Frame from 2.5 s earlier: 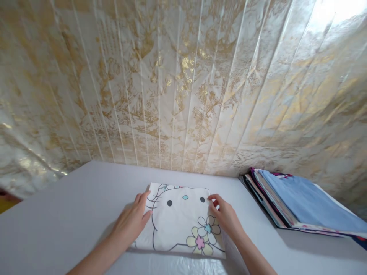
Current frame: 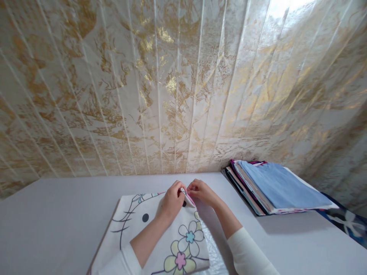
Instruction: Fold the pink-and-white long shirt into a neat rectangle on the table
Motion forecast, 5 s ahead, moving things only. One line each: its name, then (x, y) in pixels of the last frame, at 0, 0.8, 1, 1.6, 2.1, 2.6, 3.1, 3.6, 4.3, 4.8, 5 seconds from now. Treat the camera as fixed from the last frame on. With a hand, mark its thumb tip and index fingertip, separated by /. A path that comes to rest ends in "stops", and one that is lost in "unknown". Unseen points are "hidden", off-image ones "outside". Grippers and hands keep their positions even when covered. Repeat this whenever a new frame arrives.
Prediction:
pink-and-white printed shirt: (159, 231) (158, 231) (158, 231) (156, 233) (154, 234) (152, 241) (159, 248) (154, 252) (172, 237) stops
left hand: (180, 193)/(186, 194) (180, 191)/(184, 192) (187, 193)/(190, 192) (180, 198)/(190, 186) (134, 231)/(138, 210) (91, 265)/(99, 245) outside outside/(124, 271) (122, 250)/(126, 222) (165, 258)/(170, 225) (163, 263)/(167, 227)
right hand: (190, 192)/(188, 193) (186, 192)/(184, 192) (187, 192)/(186, 196) (195, 191)/(191, 184) (168, 217)/(175, 198) (161, 239)/(169, 213) (107, 270)/(122, 236) (130, 217)/(127, 225) (212, 211)/(208, 199) (196, 195)/(195, 198) (199, 195)/(196, 195)

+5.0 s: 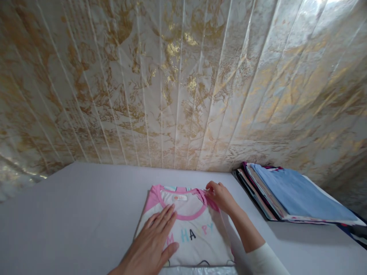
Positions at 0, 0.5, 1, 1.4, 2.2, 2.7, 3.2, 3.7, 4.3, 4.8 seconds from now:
pink-and-white printed shirt: (185, 225) (178, 229) (174, 228) (177, 228) (180, 231) (181, 231) (181, 232) (181, 228) (185, 227) (180, 227)
left hand: (175, 245)/(179, 215) (147, 244)/(150, 215) (141, 249)/(143, 218) (135, 241)/(142, 216) (134, 231)/(143, 226) (138, 232)/(136, 240) (134, 227)/(142, 221) (162, 215)/(164, 198) (168, 214)/(170, 197) (177, 192)/(176, 195)
right hand: (209, 192)/(206, 192) (172, 186)/(166, 185) (156, 187)/(158, 189) (156, 184)/(156, 186) (157, 187)/(154, 188) (156, 186)/(154, 188) (156, 186)/(154, 188) (197, 190)/(191, 182) (209, 206)/(207, 192) (188, 233)/(189, 209)

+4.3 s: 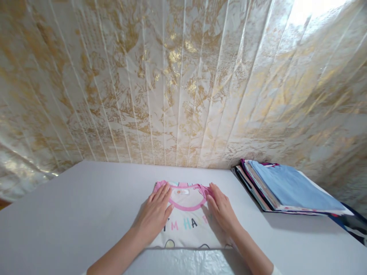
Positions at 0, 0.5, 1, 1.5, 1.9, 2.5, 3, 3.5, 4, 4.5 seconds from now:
left hand: (172, 204)/(173, 190) (179, 185)/(178, 188) (176, 194)/(178, 183) (177, 238)/(178, 212) (180, 250)/(182, 217) (169, 204)/(167, 187) (157, 181)/(159, 182) (158, 181)/(159, 184) (153, 178)/(157, 177) (174, 204)/(169, 188)
right hand: (208, 198)/(207, 186) (190, 221)/(190, 200) (189, 223)/(191, 200) (177, 190)/(175, 187) (166, 180)/(164, 180) (187, 205)/(183, 192) (170, 181)/(165, 177) (166, 181)/(162, 178) (171, 183)/(165, 176) (209, 194)/(205, 183)

